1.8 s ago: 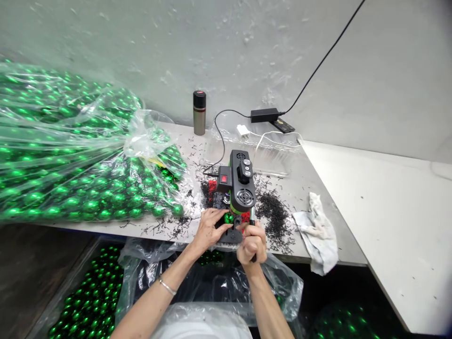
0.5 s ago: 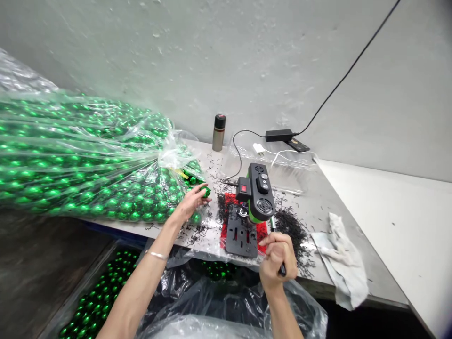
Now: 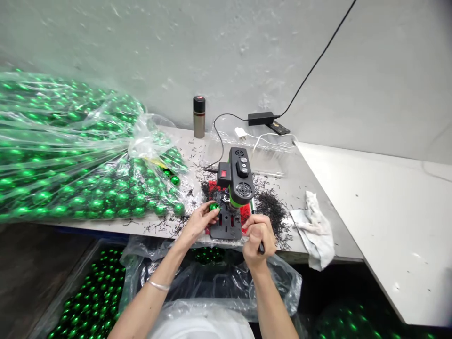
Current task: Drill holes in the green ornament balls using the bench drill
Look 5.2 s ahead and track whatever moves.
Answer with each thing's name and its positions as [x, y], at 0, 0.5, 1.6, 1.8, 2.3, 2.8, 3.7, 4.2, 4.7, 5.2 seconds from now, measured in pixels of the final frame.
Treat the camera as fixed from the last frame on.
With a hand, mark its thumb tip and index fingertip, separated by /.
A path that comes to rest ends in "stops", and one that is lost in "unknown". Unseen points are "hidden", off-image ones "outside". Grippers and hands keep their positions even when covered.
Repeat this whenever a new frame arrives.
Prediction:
green ornament ball: [214, 208] [227, 216] [227, 219] [227, 252] hidden hidden hidden hidden hidden hidden
green ornament ball: hidden hidden hidden hidden hidden [207, 210] [226, 216] [228, 216] [229, 216] [220, 259]
left hand: [218, 209]/[217, 201] [229, 220]/[229, 211] [228, 227]/[230, 215] [220, 247]/[223, 225] [180, 180]/[180, 177] [211, 211]/[210, 203] [228, 218]/[227, 210] [232, 220]/[231, 211] [231, 219]/[231, 210] [203, 220]/[207, 203]
right hand: [254, 227]/[246, 237] [254, 229]/[245, 237] [259, 224]/[251, 238] [258, 225]/[249, 238] [257, 227]/[247, 238] [255, 227]/[246, 237] [255, 228]/[246, 236] [250, 236]/[240, 240] [249, 233]/[241, 239] [257, 221]/[250, 234]

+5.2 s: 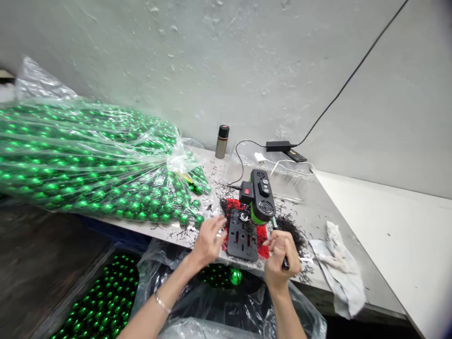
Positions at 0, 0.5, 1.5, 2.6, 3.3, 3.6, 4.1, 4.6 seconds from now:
green ornament ball: hidden [204, 190] [241, 234] [245, 234] [227, 275] hidden hidden hidden
green ornament ball: hidden hidden hidden hidden hidden [212, 193] [214, 196] [238, 227]
black bench drill lever: [283, 254] [282, 254] [282, 256] [270, 258] [280, 257] stops
left hand: [222, 234]/[226, 218] [207, 194]/[208, 189] [244, 239]/[243, 229] [249, 238]/[246, 231] [220, 227]/[221, 215] [211, 197]/[210, 195] [212, 196]/[214, 191] [242, 233]/[239, 225]
right hand: [278, 240]/[270, 252] [278, 241]/[268, 253] [276, 242]/[268, 254] [268, 256]/[258, 258] [277, 244]/[267, 255] [276, 244]/[266, 255] stops

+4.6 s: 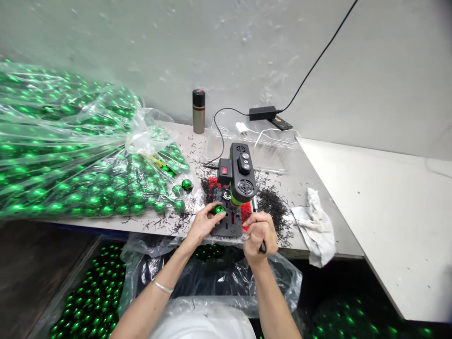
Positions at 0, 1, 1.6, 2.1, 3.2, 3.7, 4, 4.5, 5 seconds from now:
green ornament ball: [219, 209] [229, 212] [229, 213] [207, 275] hidden hidden hidden hidden hidden
green ornament ball: [187, 186] [187, 186] [187, 186] [187, 186] [226, 209] [229, 213] [229, 213] [218, 215] [215, 231]
black bench drill lever: [261, 237] [255, 237] [254, 239] [260, 238] [270, 232] [257, 238] [254, 238] [268, 235] [267, 229]
left hand: [225, 213]/[222, 205] [231, 217]/[229, 209] [231, 216]/[229, 207] [198, 200]/[198, 192] [227, 214]/[226, 204] [232, 217]/[230, 208] [232, 217]/[230, 208] [220, 220]/[219, 209] [215, 239]/[216, 230]
right hand: [256, 227]/[247, 235] [252, 233]/[243, 238] [253, 232]/[243, 238] [258, 225]/[248, 236] [263, 217]/[254, 232] [254, 231]/[244, 237] [252, 235]/[242, 238] [261, 223]/[251, 235] [257, 221]/[255, 220]

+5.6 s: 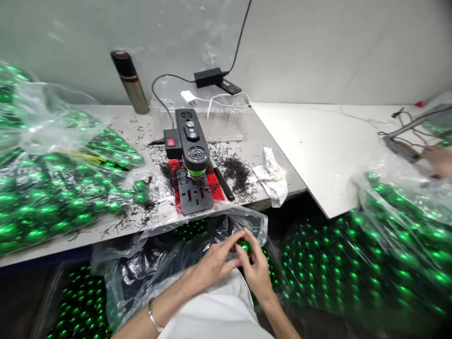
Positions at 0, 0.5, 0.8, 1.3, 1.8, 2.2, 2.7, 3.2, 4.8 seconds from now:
large clear bag of green balls: [56, 169] [56, 169] [56, 169] hidden hidden hidden hidden hidden outside
left hand: [240, 259]/[244, 232] [175, 201]/[178, 197] [132, 179]/[138, 173] [4, 216]/outside outside [26, 196]/outside [35, 199]/[5, 222] [104, 198]/[61, 203] [116, 190]/[101, 181]
right hand: [240, 247]/[240, 231] [276, 226]/[281, 215] [193, 215]/[181, 211] [112, 184]/[110, 172] [116, 199]/[105, 202] [128, 210]/[114, 212] [116, 210]/[108, 207] [120, 205]/[113, 201] unknown

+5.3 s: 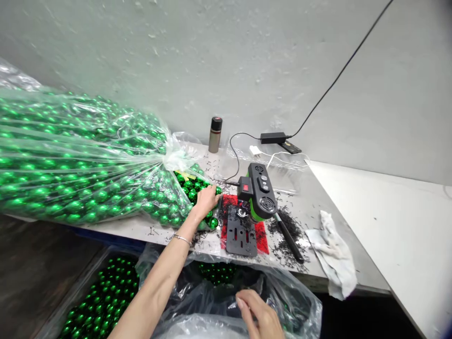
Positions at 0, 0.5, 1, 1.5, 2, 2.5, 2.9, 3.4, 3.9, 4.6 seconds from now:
green ornament ball: [218, 191] [219, 211] [232, 233] [242, 227] [250, 230] [248, 228] [246, 228] [246, 229] [233, 287] hidden
green ornament ball: hidden hidden [220, 218] [220, 218] [220, 218] [220, 218] [220, 218] [220, 218] [222, 222] [232, 227]
black bench drill lever: [290, 241] [290, 241] [290, 241] [290, 241] [290, 241] [286, 251] [273, 255] [280, 256] [283, 255] [285, 252]
left hand: [220, 195]/[217, 190] [213, 205]/[216, 198] [225, 227]/[229, 226] [238, 230]/[234, 221] [244, 235]/[243, 226] [245, 235]/[243, 226] [246, 235]/[243, 226] [245, 236]/[244, 227] [222, 226]/[222, 216] [237, 231]/[233, 220]
right hand: [241, 302]/[235, 300] [242, 292]/[235, 291] [243, 297]/[235, 297] [246, 292]/[239, 291] [258, 284]/[250, 278] [276, 245]/[271, 246] [272, 253]/[261, 254] [276, 244]/[268, 254] [278, 239]/[271, 255] [279, 238]/[271, 252]

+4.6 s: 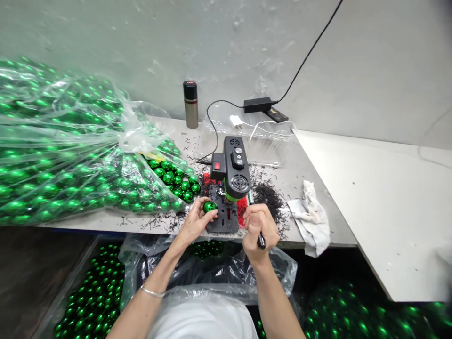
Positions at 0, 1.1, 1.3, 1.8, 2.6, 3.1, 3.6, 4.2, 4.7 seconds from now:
green ornament ball: [209, 207] [226, 209] [226, 208] [225, 209] [200, 274] hidden hidden hidden hidden
green ornament ball: hidden hidden hidden hidden hidden [209, 202] [222, 209] [225, 209] [226, 207]
black bench drill lever: [258, 230] [256, 233] [249, 232] [244, 231] [257, 231] [257, 231] [258, 232] [249, 233] [245, 231]
left hand: [216, 210]/[213, 199] [227, 212]/[225, 204] [227, 213]/[226, 204] [227, 212]/[226, 203] [192, 199]/[196, 190] [210, 202]/[211, 196] [225, 213]/[225, 204] stops
right hand: [253, 216]/[245, 231] [249, 221]/[242, 232] [247, 227]/[238, 232] [241, 227]/[234, 231] [253, 215]/[245, 231] [252, 216]/[244, 231] [251, 218]/[243, 230] [247, 228]/[238, 232] [241, 227]/[235, 231]

